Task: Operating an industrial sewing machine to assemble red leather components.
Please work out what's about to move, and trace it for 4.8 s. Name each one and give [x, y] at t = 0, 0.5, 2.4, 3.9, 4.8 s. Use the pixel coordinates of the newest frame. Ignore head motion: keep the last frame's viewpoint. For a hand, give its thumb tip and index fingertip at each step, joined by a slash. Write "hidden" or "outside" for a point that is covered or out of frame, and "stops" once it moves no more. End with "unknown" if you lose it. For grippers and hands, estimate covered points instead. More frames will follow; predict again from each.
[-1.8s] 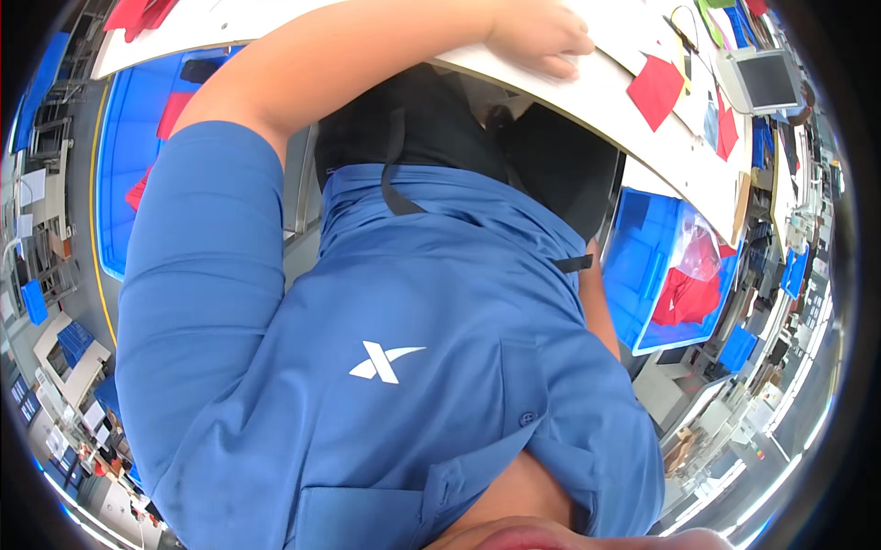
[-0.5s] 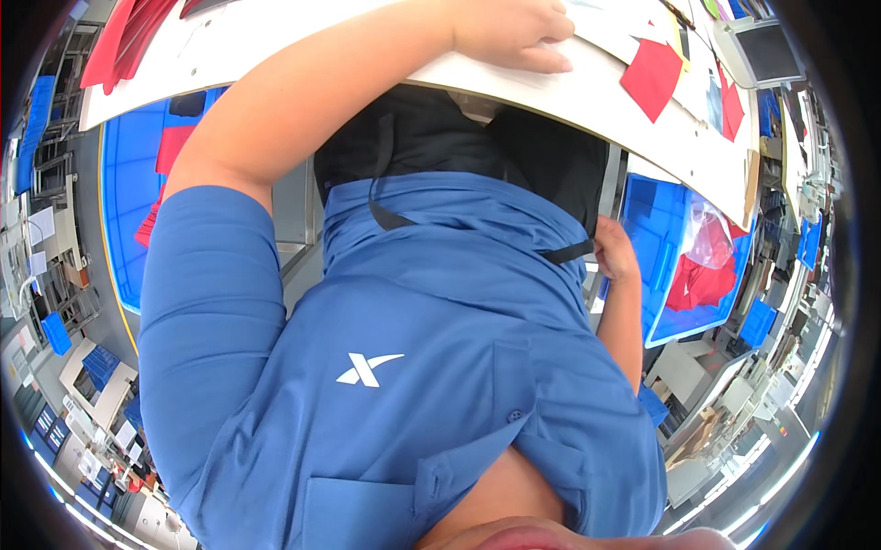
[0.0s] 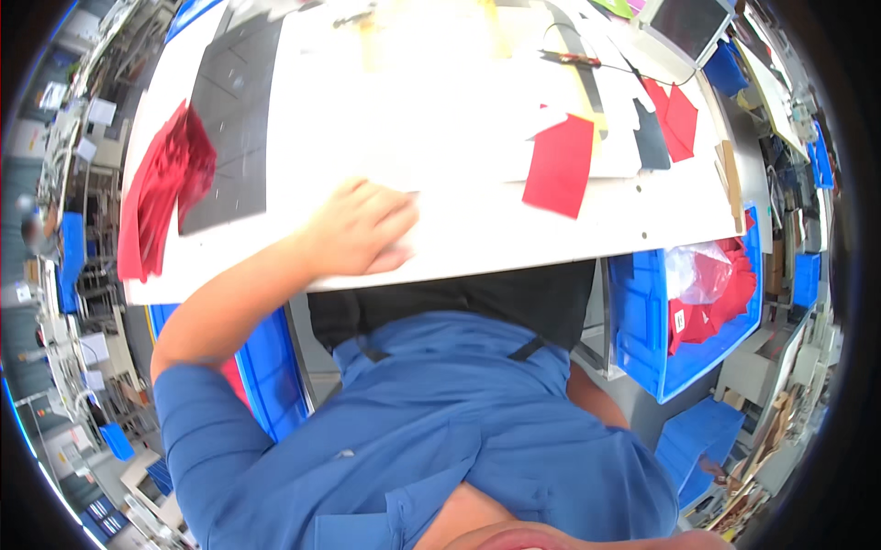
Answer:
left hand: [404, 253]/[408, 215] [351, 316]/[364, 266] [386, 282]/[378, 275] [451, 178]/[446, 106] [479, 172]/[464, 96]
right hand: [557, 290]/[555, 295] [571, 261]/[568, 264] unknown

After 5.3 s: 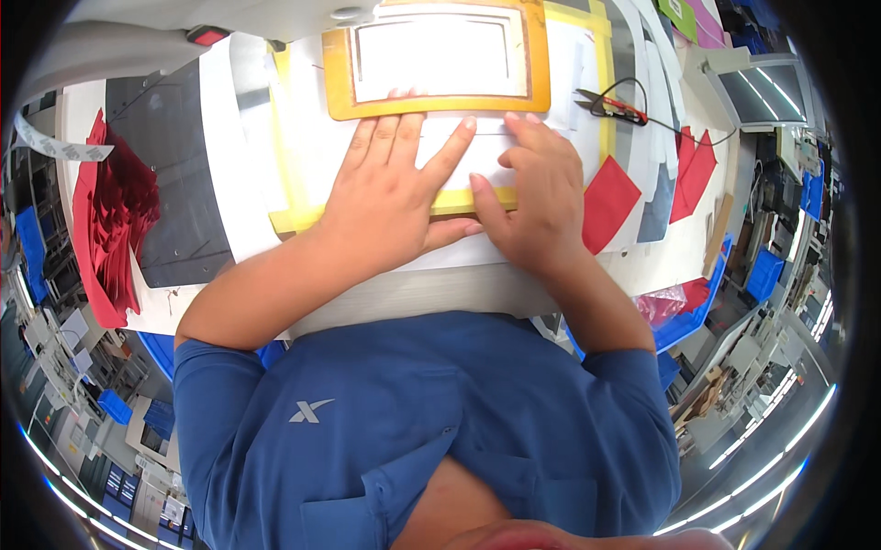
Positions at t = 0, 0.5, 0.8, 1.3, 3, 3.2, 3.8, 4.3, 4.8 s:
red-handled thread snips: [615, 107] [615, 107] [615, 107] [615, 107] [803, 267] [736, 216] [731, 211] [726, 206] [726, 206]
left hand: [466, 223]/[470, 128] [478, 221]/[478, 124] [448, 218]/[438, 124] [427, 219]/[412, 128] [385, 201]/[373, 122] [384, 202]/[372, 123] [391, 211]/[371, 135] [95, 229]/[74, 220] [69, 261]/[69, 256]
right hand: [478, 180]/[502, 155] [489, 126]/[499, 65] [478, 116]/[475, 63] [429, 132]/[409, 81] [798, 247]/[802, 252] [729, 210]/[734, 213] [674, 159]/[677, 156] [587, 161]/[590, 163] [584, 160]/[591, 163]

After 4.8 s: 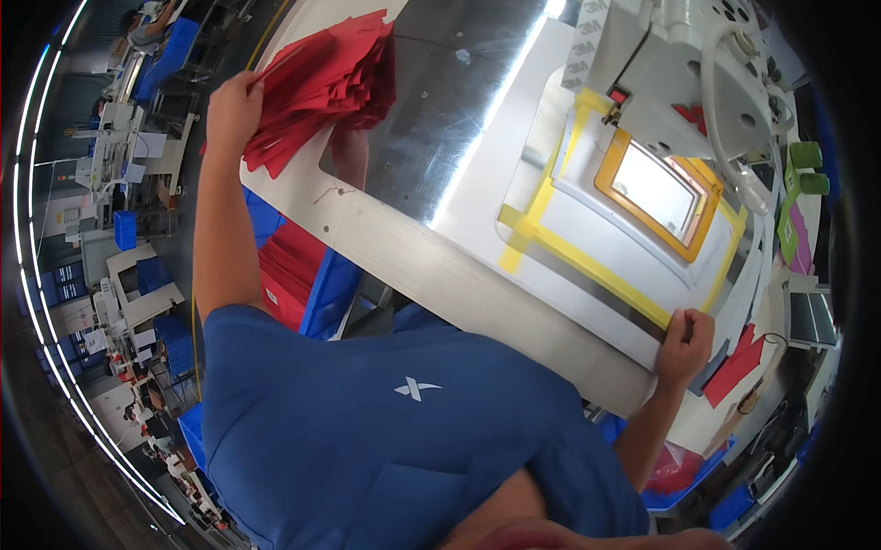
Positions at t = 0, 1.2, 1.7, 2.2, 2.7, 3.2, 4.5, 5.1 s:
large red leather panel: [296, 80] [492, 103] [516, 109] [616, 164] [649, 188] [651, 190] [652, 197] [646, 188]
left hand: [258, 80]/[257, 77] [457, 140]/[469, 126] [445, 128]/[455, 111] [515, 125]/[529, 112] [550, 170]/[565, 154] [541, 245]/[570, 189] [538, 257]/[567, 200] [557, 250]/[575, 187]
right hand: [683, 311]/[685, 317] [531, 218]/[550, 200] [536, 230]/[565, 200] [618, 283]/[648, 263] [668, 292]/[692, 274] [655, 295]/[672, 296] [661, 298]/[670, 306] [669, 294]/[677, 293]

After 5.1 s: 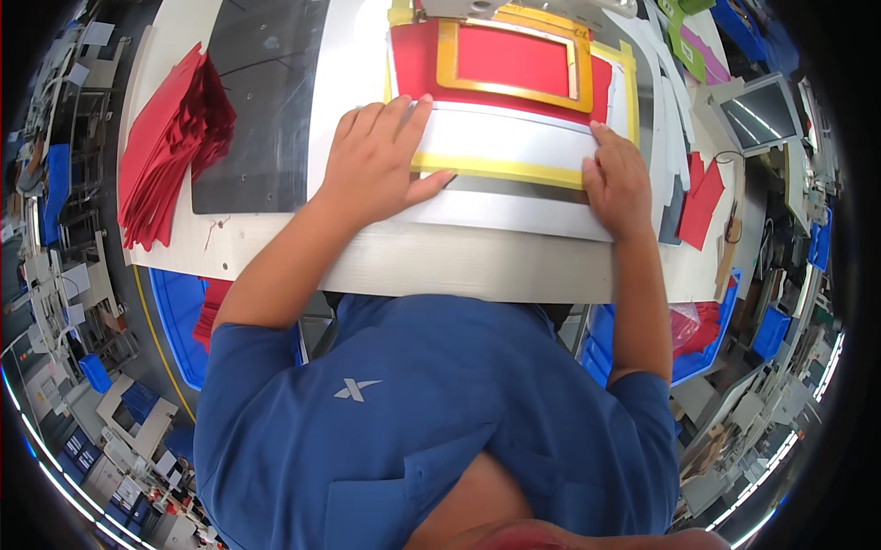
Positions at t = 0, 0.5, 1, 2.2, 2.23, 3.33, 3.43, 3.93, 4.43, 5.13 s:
large red leather panel: [501, 65] [507, 67] [511, 70] [515, 69] [514, 69] [506, 68] [507, 69] [524, 54] stops
left hand: [443, 171]/[426, 101] [431, 163]/[414, 96] [430, 165]/[417, 98] [414, 180]/[408, 107] [414, 181]/[407, 107] [420, 180]/[421, 109] [423, 179]/[423, 107] [479, 141]/[481, 84] [467, 130]/[473, 96] [468, 143]/[476, 111]
right hand: [589, 160]/[598, 155] [585, 158]/[592, 149] [626, 85]/[632, 85] [600, 79]/[626, 90] [597, 89]/[626, 95] [589, 128]/[627, 111] [601, 132]/[636, 118] [660, 157]/[671, 157] [718, 136]/[731, 129] [712, 148]/[723, 148]

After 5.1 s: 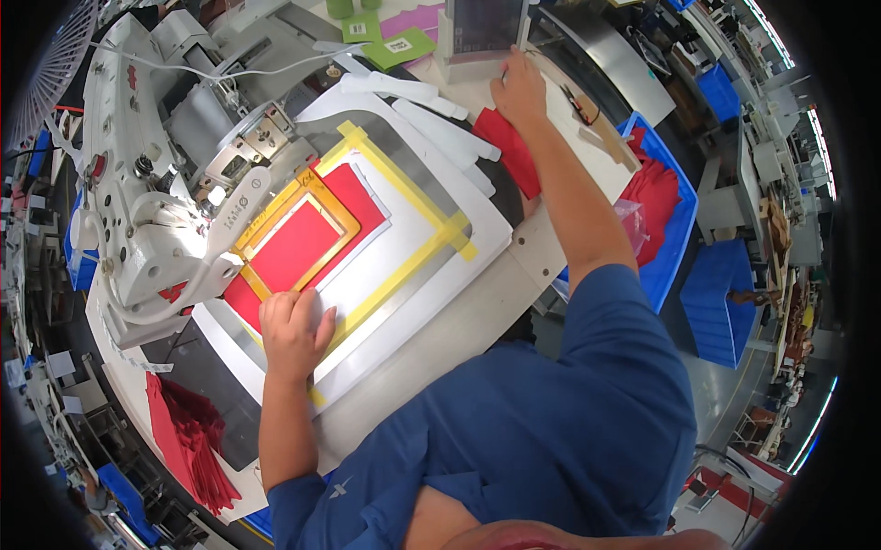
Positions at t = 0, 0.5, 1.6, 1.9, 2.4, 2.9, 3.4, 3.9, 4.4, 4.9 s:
left hand: [330, 314]/[311, 294] [330, 313]/[312, 295] [347, 324]/[334, 308] outside/[425, 480] outside [371, 542]/[383, 491] [393, 498]/[418, 507] [340, 386]/[350, 377] [278, 316]/[276, 310] [245, 337]/[241, 333]
right hand: [499, 79]/[506, 67] [506, 50]/[523, 22] [508, 46]/[519, 9] [515, 33]/[527, 2] [515, 36]/[530, 4] [515, 31]/[533, 0] [441, 52]/[449, 32] [256, 251]/[255, 244] [260, 257]/[264, 257] [354, 257]/[353, 251]

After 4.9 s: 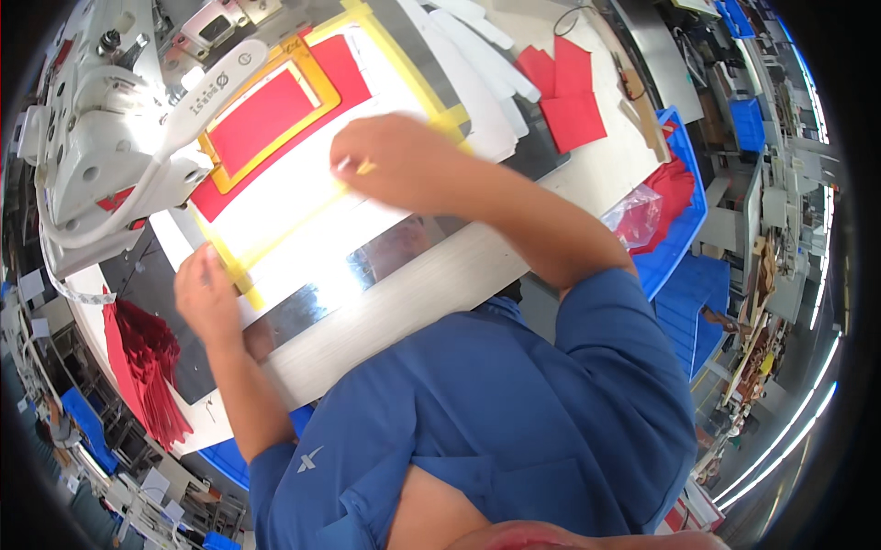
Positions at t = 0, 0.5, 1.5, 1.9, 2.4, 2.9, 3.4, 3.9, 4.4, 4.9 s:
small red leather piece with label: [574, 121] [570, 121] [304, 295] [311, 312] [315, 277] [321, 261] [308, 205] [293, 203] [307, 206] [272, 130]
left hand: [207, 255]/[203, 249] [193, 261]/[192, 267] [252, 308]/[302, 264] [250, 318]/[311, 281] [242, 283]/[266, 274] [279, 268]/[280, 260] [285, 251]/[288, 222] [300, 240]/[282, 214] [272, 225]/[274, 223] [257, 208]/[224, 174]
right hand: [347, 171]/[346, 164] [578, 138]/[576, 116] [333, 200]/[328, 215] [320, 234]/[336, 246] [342, 203]/[356, 209] [359, 175]/[372, 183] [393, 201]/[385, 191] [377, 166]/[363, 164] [357, 196]/[351, 172] [303, 101]/[296, 90]

